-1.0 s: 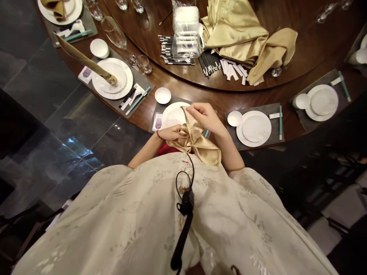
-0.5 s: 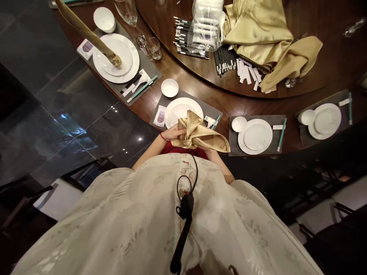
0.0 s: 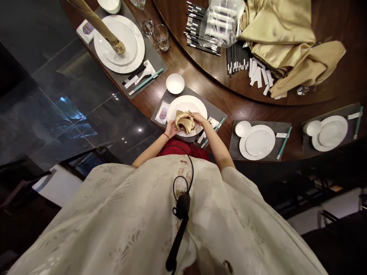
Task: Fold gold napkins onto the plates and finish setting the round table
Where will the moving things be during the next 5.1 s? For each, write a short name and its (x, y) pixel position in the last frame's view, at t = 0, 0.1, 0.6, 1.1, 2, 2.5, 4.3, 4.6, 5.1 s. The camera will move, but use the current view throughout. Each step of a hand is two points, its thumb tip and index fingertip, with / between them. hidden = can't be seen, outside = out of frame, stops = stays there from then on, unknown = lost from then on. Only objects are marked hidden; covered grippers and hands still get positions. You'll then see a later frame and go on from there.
round wooden turntable: (270, 46) (270, 46) (270, 46) (270, 46) outside outside outside outside outside
clear wine glass: hidden hidden hidden hidden hidden hidden (343, 54) (322, 54) (230, 91)
small glass pitcher: (302, 90) (302, 90) (302, 90) (302, 90) (302, 90) (302, 90) (302, 90) (302, 90) (212, 53)
left hand: (176, 118)/(180, 120) (173, 116)/(179, 118) (175, 118)/(173, 117) (174, 128)/(174, 126) (165, 124)/(164, 112) (164, 124)/(163, 115) (222, 102)/(228, 98) (215, 96)/(219, 96) (222, 63)/(213, 51)
right hand: (185, 113)/(187, 117) (186, 112)/(187, 116) (199, 107)/(199, 106) (202, 110)/(201, 110) (236, 90)/(231, 87) (228, 88)/(225, 85) (321, 55)/(326, 54) (320, 46)/(317, 50) (226, 92)/(223, 90)

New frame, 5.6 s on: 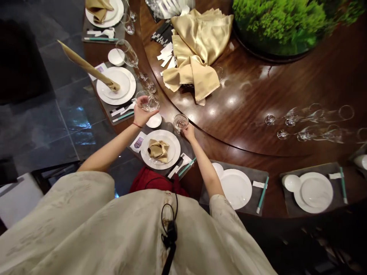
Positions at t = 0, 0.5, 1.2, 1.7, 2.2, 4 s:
round wooden turntable: (264, 61) (264, 61) (264, 61) (264, 61) (278, 71) outside
small glass pitcher: (149, 102) (189, 159) (191, 137) stops
left hand: (159, 110)/(148, 98) (189, 168)/(188, 148) (182, 179)/(180, 161) (146, 197)/(141, 186) (174, 227)/(173, 218) (250, 210)/(240, 199)
right hand: (179, 127)/(180, 123) (185, 169)/(190, 150) (186, 142)/(194, 135) (199, 141)/(205, 132) (230, 153)/(235, 144) (262, 166)/(266, 155)

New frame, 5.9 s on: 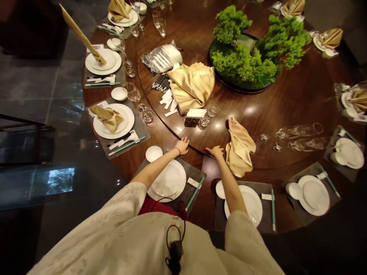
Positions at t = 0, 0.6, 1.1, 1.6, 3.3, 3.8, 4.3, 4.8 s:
gold satin napkin: (192, 86) (196, 90) (198, 89) outside hidden hidden outside (190, 227)
round wooden turntable: (238, 80) (239, 82) (243, 82) (234, 99) stops
left hand: (187, 150)/(189, 140) (189, 112)/(187, 113) (194, 106)/(193, 106) (217, 123)/(210, 125) unknown
right hand: (204, 146)/(220, 146) (209, 149)/(228, 149) (215, 151)/(233, 150) (231, 145)/(239, 141) unknown

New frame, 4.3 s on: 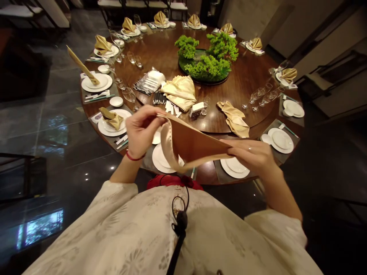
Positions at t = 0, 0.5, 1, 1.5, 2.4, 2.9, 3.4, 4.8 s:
gold satin napkin: (192, 145) (191, 120) (193, 84) (179, 113) (177, 118) (175, 115) (174, 117) (179, 126)
left hand: (167, 118)/(166, 115) (167, 89)/(165, 91) (176, 64)/(172, 62) (167, 134)/(168, 134) (167, 130)/(164, 131) (162, 120)/(161, 120) unknown
right hand: (232, 151)/(223, 152) (225, 113)/(229, 112) (222, 78)/(224, 71) (190, 137)/(191, 137) (189, 131)/(190, 133) (187, 122)/(186, 124) (184, 128)/(183, 128) (188, 134)/(189, 134)

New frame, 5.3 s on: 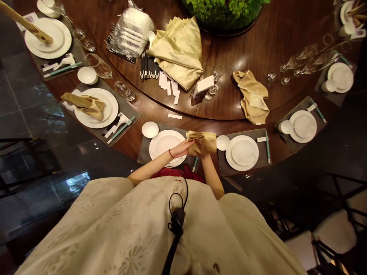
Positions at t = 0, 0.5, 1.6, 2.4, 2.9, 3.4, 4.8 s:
gold satin napkin: (202, 143) (199, 140) (187, 126) (193, 129) (184, 126) (168, 147) (169, 149)
left hand: (195, 140)/(201, 139) (193, 136)/(195, 131) (191, 127)/(189, 129) (188, 124)/(190, 123) (182, 135)/(177, 130) (166, 155)/(166, 153) (155, 145)/(155, 141)
right hand: (196, 135)/(195, 136) (197, 131)/(197, 130) (189, 133)/(185, 130) (192, 134)/(195, 132) unknown

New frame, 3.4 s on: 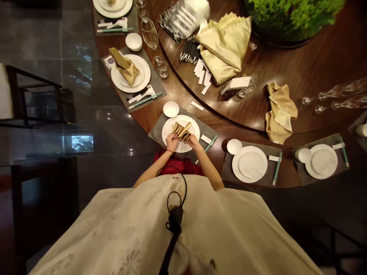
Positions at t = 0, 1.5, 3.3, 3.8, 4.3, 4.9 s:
round wooden turntable: (270, 50) (270, 50) (282, 8) (273, 27) stops
pair of black chopsticks: hidden hidden hidden (204, 105) (217, 140) (200, 151)
left hand: (177, 138)/(178, 137) (173, 122)/(174, 119) unknown
right hand: (185, 134)/(183, 134) (194, 157)/(194, 157) (237, 123)/(237, 119) (213, 113)/(211, 112) (217, 149)/(216, 141) (197, 151)/(197, 150)

